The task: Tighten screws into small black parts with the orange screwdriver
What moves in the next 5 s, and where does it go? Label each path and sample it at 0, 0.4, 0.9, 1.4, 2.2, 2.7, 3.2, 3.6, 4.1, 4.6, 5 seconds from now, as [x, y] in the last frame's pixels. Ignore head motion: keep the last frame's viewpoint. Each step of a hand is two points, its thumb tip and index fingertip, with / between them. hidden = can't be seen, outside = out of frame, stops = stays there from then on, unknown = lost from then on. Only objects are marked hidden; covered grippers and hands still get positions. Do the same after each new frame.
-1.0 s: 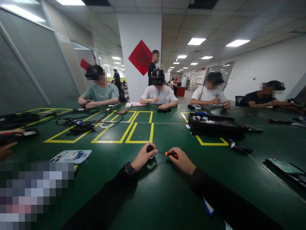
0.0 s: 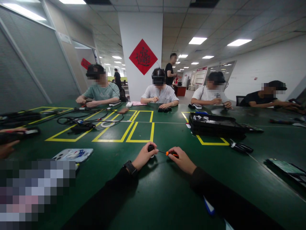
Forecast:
right hand: [170, 155]/[169, 154] [171, 154]/[169, 156] [171, 154]/[168, 154] [170, 157]/[169, 154] [172, 152]/[169, 157] [176, 146]/[175, 145] [174, 154]/[174, 151] [172, 153]/[170, 152] [172, 155]/[169, 149] [170, 156]/[168, 153] [170, 156]/[168, 153]

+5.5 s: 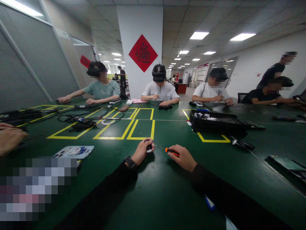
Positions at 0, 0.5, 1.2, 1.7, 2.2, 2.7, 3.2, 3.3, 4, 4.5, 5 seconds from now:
left hand: [151, 140]/[152, 141] [152, 142]/[152, 141] [157, 147]/[157, 144] [157, 145]/[156, 143] [157, 145]/[156, 144] [158, 146]/[157, 143] [158, 147]/[158, 145] stops

